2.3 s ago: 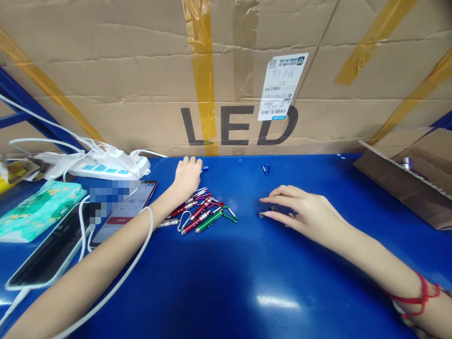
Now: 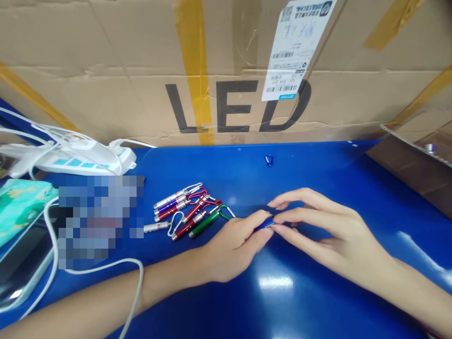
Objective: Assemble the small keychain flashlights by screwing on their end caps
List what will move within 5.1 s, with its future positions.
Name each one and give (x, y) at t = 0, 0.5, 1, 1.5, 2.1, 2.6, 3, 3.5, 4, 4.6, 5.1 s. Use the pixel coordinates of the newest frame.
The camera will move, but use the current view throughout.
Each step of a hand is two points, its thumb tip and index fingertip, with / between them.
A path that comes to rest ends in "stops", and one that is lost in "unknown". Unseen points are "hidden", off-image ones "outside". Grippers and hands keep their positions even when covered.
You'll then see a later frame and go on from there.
blue flashlight body: (265, 224) (254, 214) (257, 216) (257, 218) (260, 227) (259, 226) (257, 220) (256, 221) (257, 221) (261, 226) (265, 231)
silver button battery: hidden hidden (292, 229) (273, 226) (271, 222) (269, 222) hidden hidden hidden hidden hidden
silver button battery: (299, 209) (299, 209) (299, 209) (299, 209) (299, 209) (292, 208) (288, 208) (285, 207) (284, 205) (282, 216) (278, 229)
left hand: (273, 227)/(271, 242) (264, 211)/(269, 227) (267, 216)/(268, 231) (269, 220)/(264, 236) (280, 227)/(267, 245) (277, 226)/(267, 241) (270, 217)/(269, 235) (268, 218)/(268, 237) (269, 220)/(268, 238) (274, 227)/(271, 241) (278, 234)/(280, 241)
right hand: (279, 227)/(275, 226) (281, 225)/(287, 212) (284, 232)/(293, 230) (270, 227)/(277, 227) (279, 224)/(276, 229) (278, 228)/(271, 227) (292, 196)/(292, 191) (289, 208)/(282, 206) (286, 210)/(280, 205) (282, 207)/(276, 192) (279, 229)/(268, 205)

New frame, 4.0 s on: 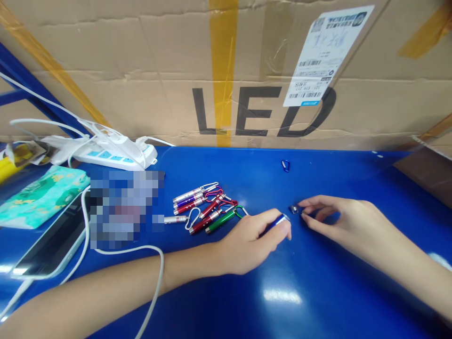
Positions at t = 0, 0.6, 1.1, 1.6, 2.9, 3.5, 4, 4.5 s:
blue flashlight body: (276, 222) (280, 228) (284, 232) (285, 234) (265, 217) (274, 229) (275, 222) (286, 228)
small dark metal end cap: (294, 209) (294, 209) (294, 209) (294, 209) hidden (292, 214) (302, 217) (304, 223)
silver button battery: (302, 211) (301, 220) (299, 232) (300, 233) (287, 217) hidden hidden hidden
left hand: (290, 222)/(287, 241) (295, 230)/(290, 243) (299, 237)/(300, 245) (301, 240)/(301, 246) (284, 213)/(280, 225) (293, 231)/(290, 240) (286, 224)/(285, 231) (294, 232)/(304, 229)
right hand: (304, 216)/(297, 210) (304, 210)/(296, 196) (302, 231)/(289, 208) (299, 234)/(295, 225) (298, 208)/(296, 203) (293, 217)/(293, 214) (303, 222)/(296, 216) (304, 219)/(304, 221)

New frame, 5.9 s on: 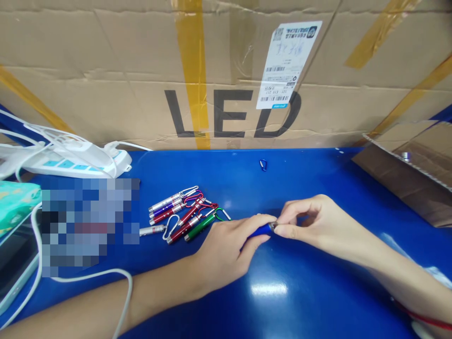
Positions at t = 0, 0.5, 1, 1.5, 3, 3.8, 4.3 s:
blue flashlight body: (261, 231) (257, 225) (261, 231) (260, 234) (249, 216) (253, 223) (255, 227)
silver button battery: (273, 227) (270, 224) (271, 232) (270, 234) (274, 207) hidden hidden
left hand: (266, 233)/(279, 225) (261, 226)/(272, 225) (262, 230)/(268, 237) (260, 231)/(263, 240) (255, 219)/(262, 219) (260, 225)/(264, 227) (261, 231)/(265, 228)
right hand: (271, 231)/(278, 235) (276, 227)/(274, 229) (276, 230)/(278, 239) (270, 230)/(273, 240) (275, 210)/(278, 215) (267, 226)/(263, 228) (266, 231)/(265, 236)

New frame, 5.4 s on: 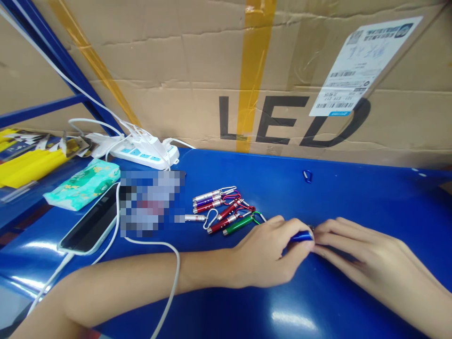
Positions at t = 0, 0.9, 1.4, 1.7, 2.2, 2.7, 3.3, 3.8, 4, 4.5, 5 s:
blue flashlight body: (300, 237) (305, 235) (309, 239) (317, 255) (311, 255) (310, 253) (308, 251) stops
silver button battery: hidden (322, 223) (321, 239) (329, 257) (323, 255) (322, 253) (320, 249) stops
left hand: (309, 245)/(313, 242) (310, 238)/(320, 242) (318, 239)/(321, 239) (323, 253)/(318, 256) (321, 256)/(314, 259) (321, 255)/(314, 260) (319, 256)/(316, 259) (322, 256)/(316, 260) (322, 255)/(316, 260) (320, 255)/(320, 258) (314, 251)/(317, 254)
right hand: (317, 244)/(314, 250) (333, 229)/(329, 231) (325, 238)/(326, 246) (319, 252)/(330, 259) (317, 252)/(328, 265) (317, 250)/(326, 261) (316, 247)/(320, 256) (316, 246)/(319, 253) (315, 245)/(318, 252) (316, 245)/(320, 251) (316, 245)/(322, 249)

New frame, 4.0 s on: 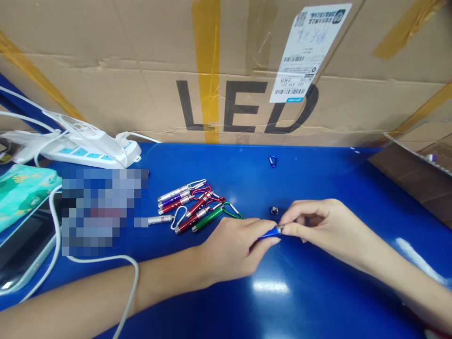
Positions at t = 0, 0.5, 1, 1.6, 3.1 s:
blue flashlight body: (270, 233) (270, 232) (271, 230) (270, 222) (267, 228)
silver button battery: (280, 229) (280, 228) (280, 228) (279, 219) (278, 229)
left hand: (281, 235)/(278, 240) (280, 235)/(281, 237) (275, 232)/(279, 234) (276, 222)/(277, 222) (270, 223)/(270, 231)
right hand: (276, 226)/(280, 232) (276, 226)/(281, 230) (276, 227)/(282, 229) (279, 221)/(278, 221) (275, 225)/(281, 234)

